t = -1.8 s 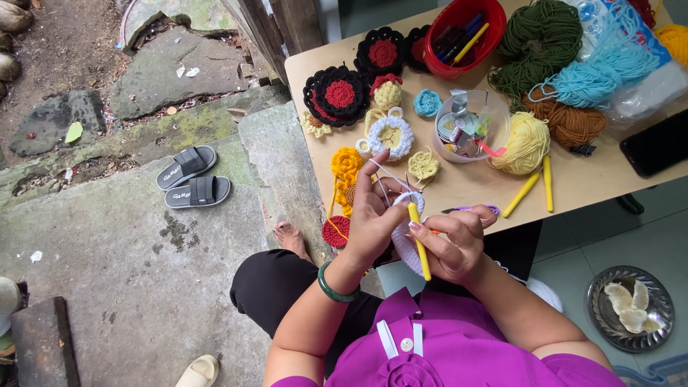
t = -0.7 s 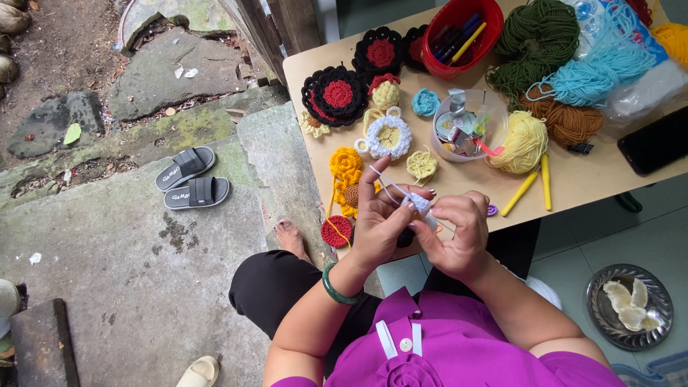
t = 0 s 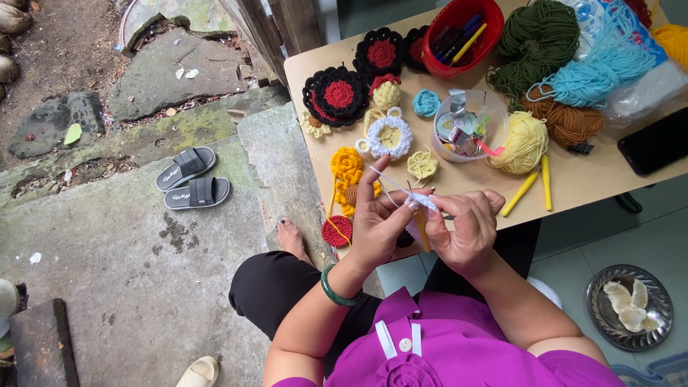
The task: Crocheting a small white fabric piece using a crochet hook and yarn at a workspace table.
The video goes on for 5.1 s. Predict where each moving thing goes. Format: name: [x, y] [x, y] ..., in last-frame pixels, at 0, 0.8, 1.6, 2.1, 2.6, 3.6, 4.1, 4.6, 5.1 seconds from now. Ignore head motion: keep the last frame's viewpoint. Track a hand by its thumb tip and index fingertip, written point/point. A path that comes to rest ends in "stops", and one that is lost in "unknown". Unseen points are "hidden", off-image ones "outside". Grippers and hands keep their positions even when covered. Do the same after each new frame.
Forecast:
white crocheted piece: [421, 206] [419, 204] [414, 235] [411, 231] [403, 230] [397, 229] [398, 235] [408, 226] [407, 236]
yellow crochet hook: [423, 228] [412, 228] [408, 231] [409, 224] [408, 225] [453, 197] [450, 199] [457, 210] [456, 197]
left hand: [416, 206]/[385, 157] [416, 205]/[385, 159] [409, 196]/[391, 158] [408, 191]/[383, 153] [405, 187]/[371, 149] [410, 202]/[389, 150] [414, 202]/[380, 149] [417, 202]/[378, 148] [411, 206]/[377, 150]
right hand: [429, 210]/[434, 199] [426, 197]/[427, 190] [429, 193]/[426, 188] [421, 196]/[413, 183] [407, 226]/[402, 224] [462, 205]/[447, 189] [467, 201]/[447, 194] [426, 204]/[430, 193] [428, 200]/[430, 193]

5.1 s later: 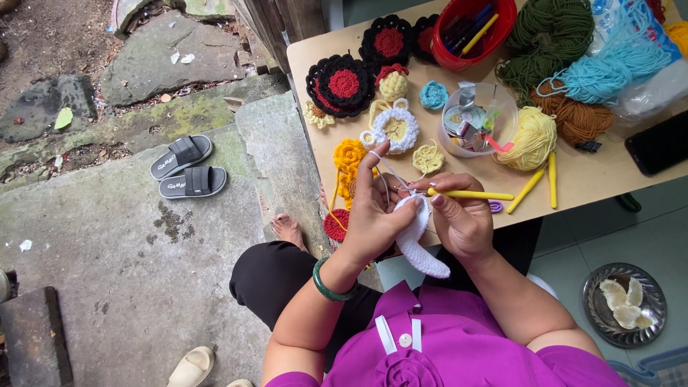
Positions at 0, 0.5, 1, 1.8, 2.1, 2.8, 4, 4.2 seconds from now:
white crocheted piece: [413, 233] [404, 237] [404, 239] [404, 234] [409, 220] [410, 218] [410, 229] [409, 229]
yellow crochet hook: [464, 195] [471, 184] [461, 182] [476, 193] [475, 199] [473, 199] [488, 194] [485, 193]
left hand: [417, 203]/[384, 144] [417, 203]/[390, 145] [419, 212]/[398, 148] [417, 210]/[391, 147] [417, 206]/[386, 145] [416, 204]/[385, 144] [425, 214]/[405, 153] [424, 214]/[404, 153]
right hand: [436, 197]/[437, 190] [452, 187]/[450, 181] [454, 185]/[447, 182] [454, 199]/[448, 192] [446, 202]/[447, 198] [446, 201]/[449, 194] [464, 206]/[470, 199] [463, 205]/[467, 199]

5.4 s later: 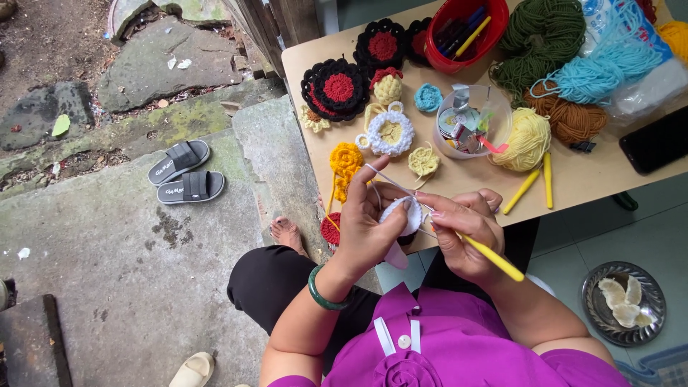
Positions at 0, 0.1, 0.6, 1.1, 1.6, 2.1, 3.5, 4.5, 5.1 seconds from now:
white crocheted piece: [402, 220] [402, 220] [404, 218] [404, 218] [403, 218] [410, 229] [419, 230] stops
yellow crochet hook: [482, 248] [476, 258] [479, 243] [494, 201] [462, 218] [460, 210] [458, 208] [458, 217] [457, 219]
left hand: [408, 206]/[386, 156] [406, 204]/[383, 157] [409, 203]/[380, 156] [411, 205]/[383, 155] [407, 199]/[375, 152] [412, 203]/[365, 146] [406, 187]/[372, 148] [402, 188]/[363, 147] [402, 188]/[363, 146]
right hand: [432, 224]/[433, 221] [428, 227]/[429, 225] [434, 219]/[434, 217] [459, 202]/[462, 193] [453, 209]/[434, 192] [425, 199]/[422, 195] [424, 200]/[424, 200] stops

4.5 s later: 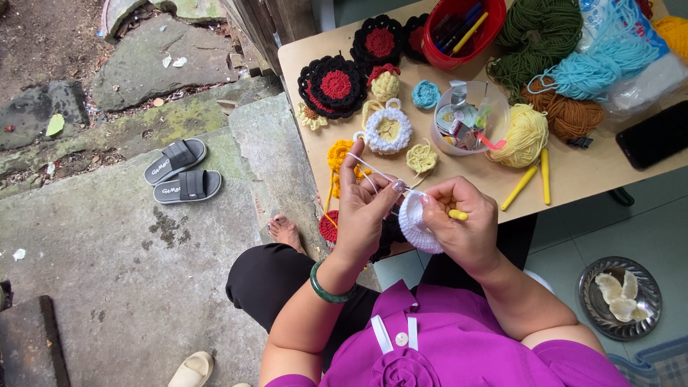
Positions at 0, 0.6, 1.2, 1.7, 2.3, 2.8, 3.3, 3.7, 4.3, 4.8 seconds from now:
white crocheted piece: [415, 224] [415, 224] [421, 228] [423, 229] [421, 219] [416, 218] [406, 231] [405, 232] [402, 237] [401, 237]
yellow crochet hook: [456, 214] [456, 216] [453, 215] [459, 206] [465, 198] [461, 201] [514, 218] [507, 245] [478, 239] [478, 238]
left hand: [400, 185]/[361, 145] [400, 185]/[360, 144] [411, 197]/[368, 144] [412, 206]/[375, 146] [412, 201]/[367, 145] [413, 204]/[375, 147] [407, 201]/[379, 144] [405, 203]/[372, 141] [405, 208]/[377, 143] [405, 209]/[381, 143]
right hand: [425, 195]/[426, 196] [425, 195]/[425, 195] [428, 197]/[428, 202] [427, 198]/[427, 204] [425, 190]/[423, 193] [423, 189]/[421, 190] [527, 205]/[466, 196] [471, 234]/[465, 225] [438, 224]/[448, 215] [440, 224]/[453, 215]

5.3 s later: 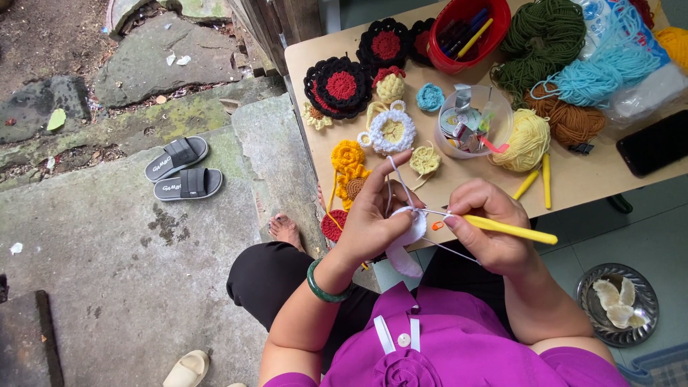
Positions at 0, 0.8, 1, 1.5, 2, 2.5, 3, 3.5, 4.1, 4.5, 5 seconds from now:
yellow crochet hook: [499, 227] [484, 195] [468, 193] [459, 195] [461, 194] [476, 196] [484, 200] [492, 213] [477, 221] [479, 235] [462, 195]
left hand: [413, 215]/[409, 152] [416, 216]/[412, 154] [416, 213]/[409, 153] [414, 207]/[374, 140] [418, 204]/[362, 137] [419, 205]/[372, 140] [421, 206]/[376, 142] [419, 205]/[380, 144] [416, 209]/[380, 144] [421, 212]/[383, 144] [421, 206]/[375, 143]
right hand: [447, 217]/[453, 214] [461, 201]/[460, 195] [457, 195]/[452, 190] [451, 194]/[447, 188] [457, 192]/[452, 186] [465, 197]/[462, 193] [466, 204]/[464, 200] [459, 214]/[460, 211] [445, 216]/[448, 209] [437, 222]/[431, 211] [455, 194]/[446, 188]

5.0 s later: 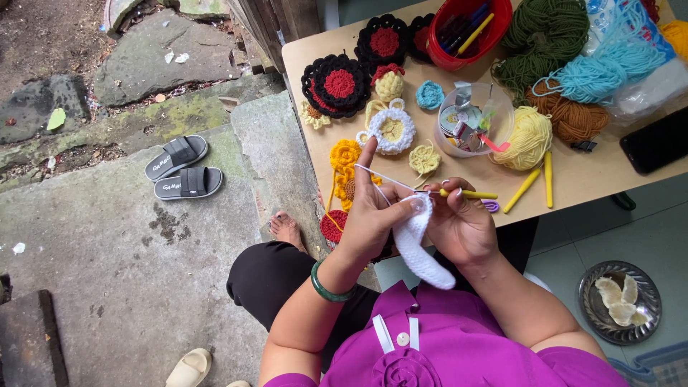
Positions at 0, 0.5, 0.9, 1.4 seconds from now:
right hand: [455, 193]/[446, 186] [467, 191]/[458, 189] [468, 193]/[459, 192] [465, 198]/[457, 195]

